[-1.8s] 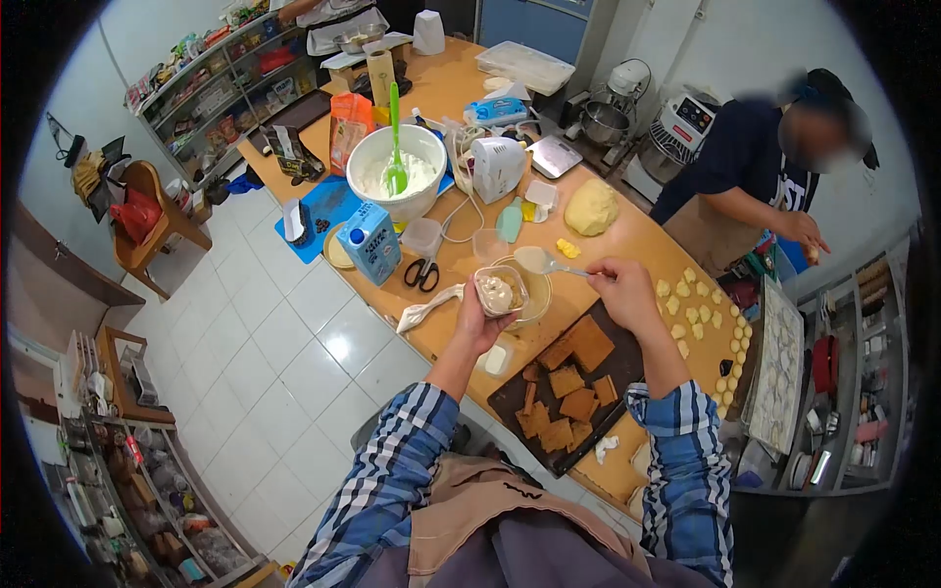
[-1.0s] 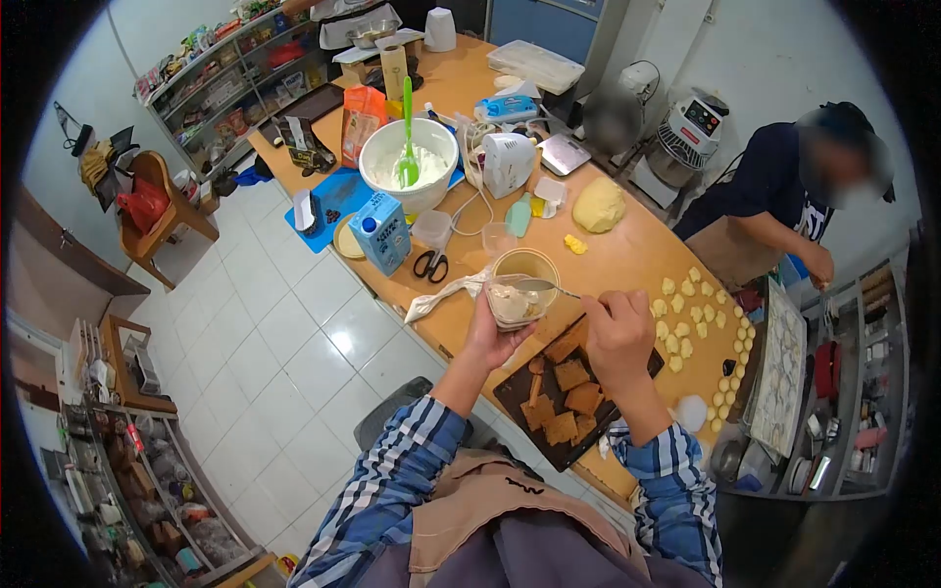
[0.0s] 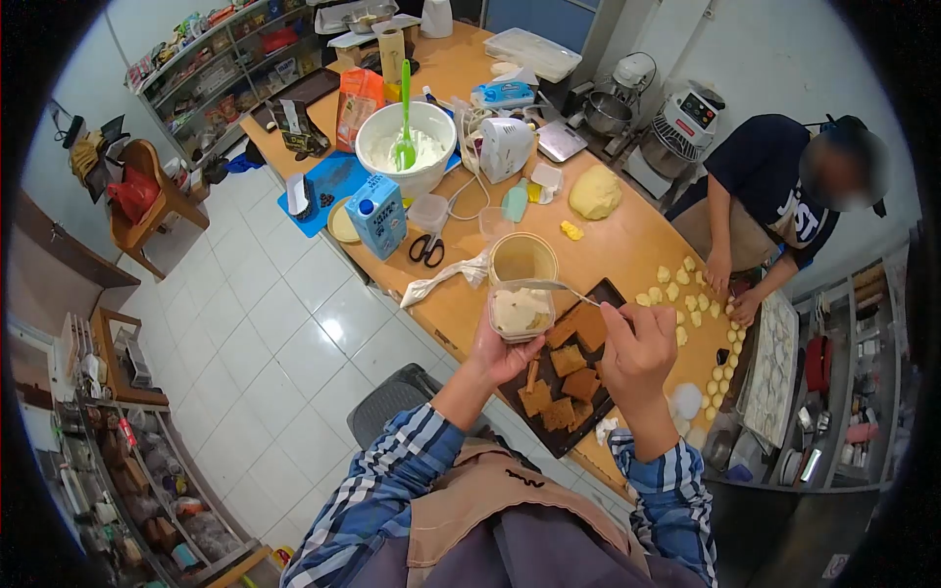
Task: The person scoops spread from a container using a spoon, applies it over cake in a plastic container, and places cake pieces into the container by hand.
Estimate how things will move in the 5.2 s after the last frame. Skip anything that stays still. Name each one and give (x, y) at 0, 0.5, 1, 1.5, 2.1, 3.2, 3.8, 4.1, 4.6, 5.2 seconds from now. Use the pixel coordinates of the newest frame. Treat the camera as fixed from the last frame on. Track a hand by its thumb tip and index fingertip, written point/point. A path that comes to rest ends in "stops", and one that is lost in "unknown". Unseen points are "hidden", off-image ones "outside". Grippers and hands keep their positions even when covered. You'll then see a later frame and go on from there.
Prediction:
clear square plastic container with cream-covered cake: (522, 312) (537, 319) (544, 326) (543, 325) (550, 330) (542, 342) (531, 343) (531, 347) (528, 348) (518, 339)
metal spoon: (570, 291) (580, 299) (590, 306) (586, 307) (592, 319) (588, 345) (586, 346) (573, 363) (558, 376) (557, 372)
left hand: (492, 289)/(537, 295) (512, 299)/(554, 306) (519, 301)/(565, 310) (519, 301)/(567, 314) (524, 304)/(574, 317) (509, 303)/(557, 311) (499, 303)/(544, 308) (499, 304)/(546, 313) (495, 308)/(539, 314) (484, 310)/(529, 307)
right hand: (613, 328)/(610, 306) (624, 338)/(620, 314) (631, 347)/(628, 322) (624, 345)/(621, 320) (627, 362)/(623, 329) (636, 389)/(632, 364) (632, 392)/(629, 367) (619, 400)/(614, 379) (606, 417)/(601, 390) (600, 409)/(594, 387)

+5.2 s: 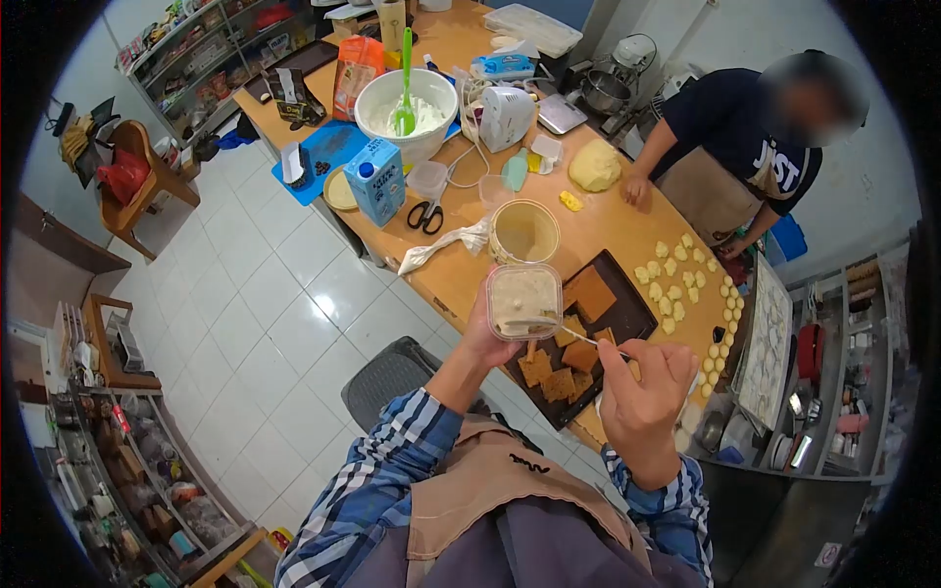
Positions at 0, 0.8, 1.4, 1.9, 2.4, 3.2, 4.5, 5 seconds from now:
clear square plastic container with cream-covered cake: (523, 301) (531, 305) (531, 320) (539, 328) (536, 328) (520, 313) (458, 267) (478, 266)
metal spoon: (570, 331) (576, 311) (588, 313) (590, 330) (588, 329) (575, 313) (554, 244) (581, 229)
left hand: (490, 271)/(535, 269) (507, 264)/(549, 279) (522, 268)/(546, 295) (533, 278)/(557, 302) (528, 279)/(552, 301) (501, 270)/(536, 285) (429, 245)/(465, 242) (448, 245)/(486, 243)
right hand: (614, 370)/(609, 346) (630, 341)/(622, 320) (639, 335)/(634, 320) (638, 351)/(630, 337) (642, 350)/(634, 334) (618, 324)/(617, 315) (575, 249)/(572, 248) (607, 240)/(605, 236)

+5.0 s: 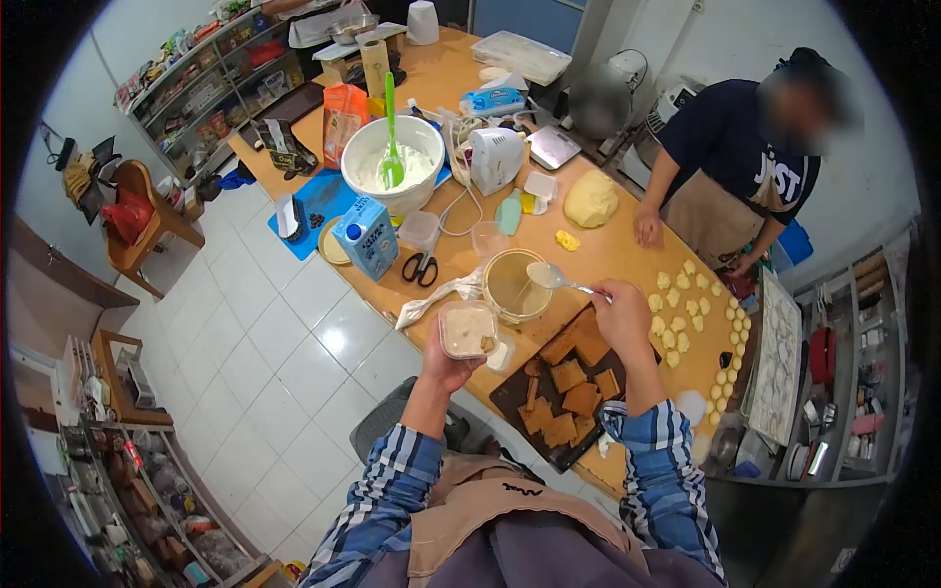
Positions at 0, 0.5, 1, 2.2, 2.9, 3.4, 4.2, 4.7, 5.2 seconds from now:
clear square plastic container with cream-covered cake: (468, 329) (476, 321) (485, 296) (491, 293) (498, 303) (499, 306) (492, 312) (485, 301) (460, 311)
metal spoon: (570, 285) (571, 284) (571, 278) (569, 283) (553, 307) (553, 309) (552, 312) (558, 290) (535, 303)
left hand: (436, 310)/(474, 306) (447, 303)/(480, 299) (459, 277)/(490, 275) (467, 275)/(497, 275) (477, 276)/(512, 285) (480, 277)/(515, 288) (468, 282)/(505, 292) (458, 282)/(492, 284) (434, 291)/(464, 286)
right hand: (598, 295)/(597, 291) (594, 295)/(593, 292) (598, 291)/(597, 286) (600, 297)/(598, 290) (588, 312)/(584, 304) unknown

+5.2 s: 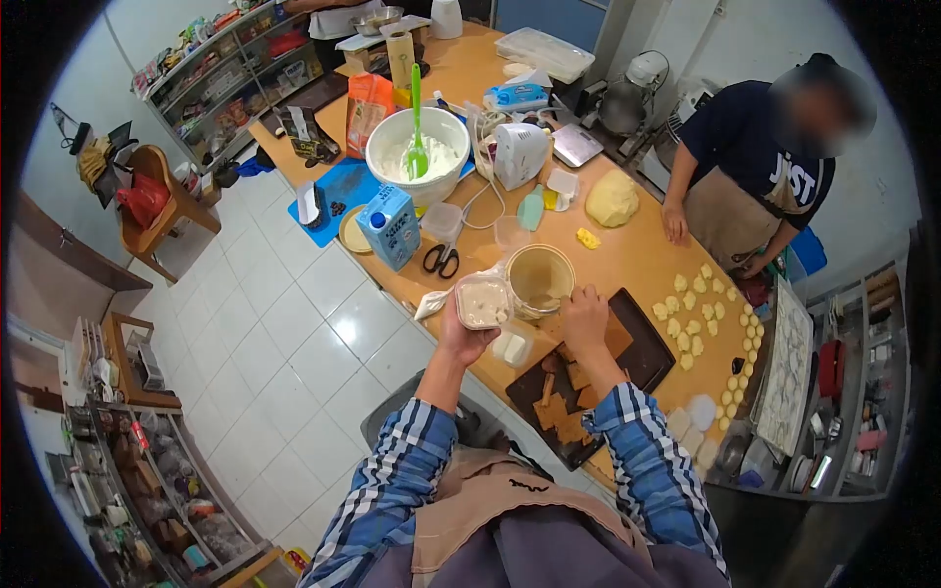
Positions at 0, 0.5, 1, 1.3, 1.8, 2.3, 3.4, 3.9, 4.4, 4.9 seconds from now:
clear square plastic container with cream-covered cake: (482, 303) (486, 311) (487, 310) (485, 310) (486, 308) (491, 299) (511, 317) (515, 322) stops
metal spoon: (556, 298) (554, 293) (554, 293) (553, 296) (562, 289) (588, 276) (571, 325) stops
left hand: (457, 282)/(487, 278) (458, 291)/(493, 288) (461, 291)/(495, 287) (461, 291)/(492, 285) (457, 287)/(491, 283) (461, 278)/(494, 277) (486, 286)/(525, 293) (491, 290)/(530, 301) stops
right hand: (567, 307)/(568, 306) (565, 303)/(562, 302) (567, 309)/(560, 305) (564, 299)/(557, 292) (574, 290)/(580, 276) (620, 276)/(625, 276) (586, 321)/(595, 315) (586, 329)/(594, 321) stops

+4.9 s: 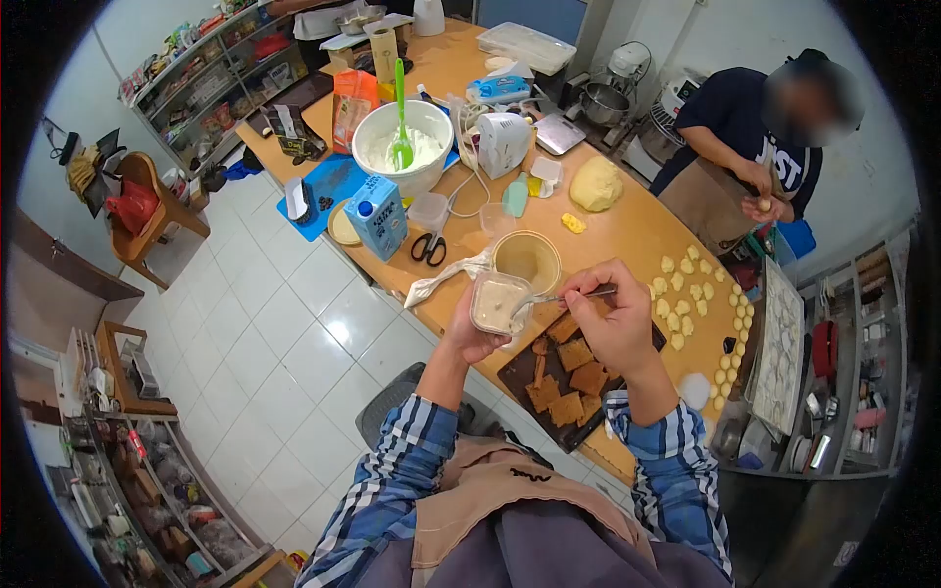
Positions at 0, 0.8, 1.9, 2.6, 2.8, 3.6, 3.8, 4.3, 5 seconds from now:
clear square plastic container with cream-covered cake: (500, 304) (504, 311) (503, 315) (504, 317) (506, 317) (508, 316) (503, 313) (450, 346) (523, 387)
metal spoon: (556, 298) (548, 314) (548, 331) (547, 326) (547, 327) (550, 326) (559, 304) (541, 267) (534, 291)
left hand: (477, 275)/(515, 284) (479, 280)/(521, 290) (478, 286)/(518, 291) (479, 285)/(518, 293) (479, 283)/(519, 291) (482, 281)/(520, 291) (479, 283)/(515, 289) (425, 322)/(458, 320) (505, 354)/(537, 367)
right hand: (572, 293)/(581, 289) (563, 311)/(574, 304) (563, 328)/(572, 321) (567, 326)/(572, 320) (567, 326)/(575, 322) (563, 324)/(571, 314) (582, 300)/(592, 289) (556, 265)/(560, 264) (549, 420)/(585, 355)

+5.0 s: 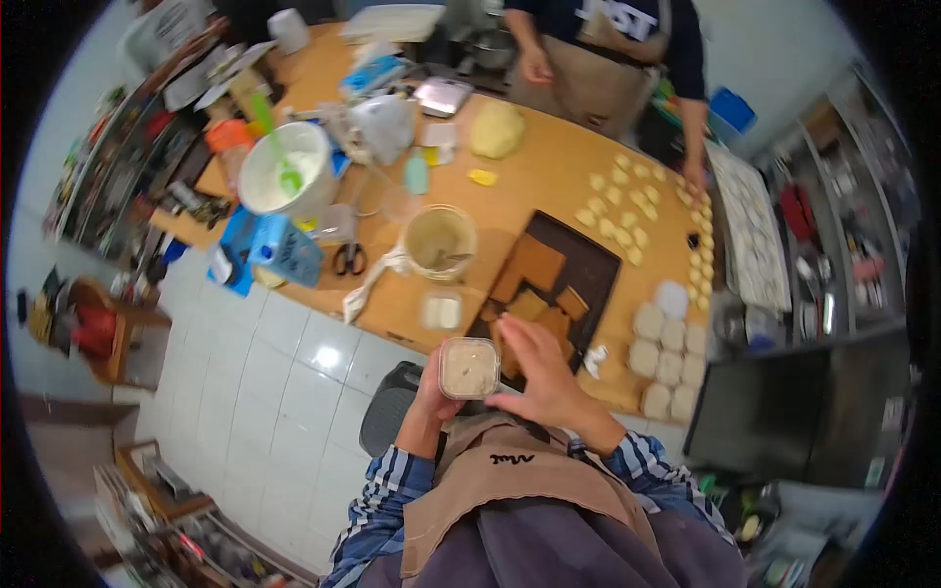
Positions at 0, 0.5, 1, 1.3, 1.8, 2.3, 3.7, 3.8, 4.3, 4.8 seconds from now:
clear square plastic container with cream-covered cake: (469, 367) (567, 404) (619, 398) (621, 393) stops
left hand: (438, 341)/(476, 342) (558, 363)/(586, 385) (570, 380)/(574, 393) (566, 381)/(571, 392) (566, 378)/(571, 386) (550, 381)/(556, 388) (534, 354)/(537, 359) (530, 343)/(533, 349) (413, 227)/(430, 225) (392, 243)/(386, 203)
right hand: (496, 398)/(505, 322) (570, 434)/(613, 371) (606, 407)/(646, 390) (609, 400)/(649, 388) (609, 423)/(628, 392) (614, 412)/(622, 386) (615, 408)/(631, 377) (615, 401)/(635, 372) (564, 343)/(588, 317) (555, 322)/(578, 301)

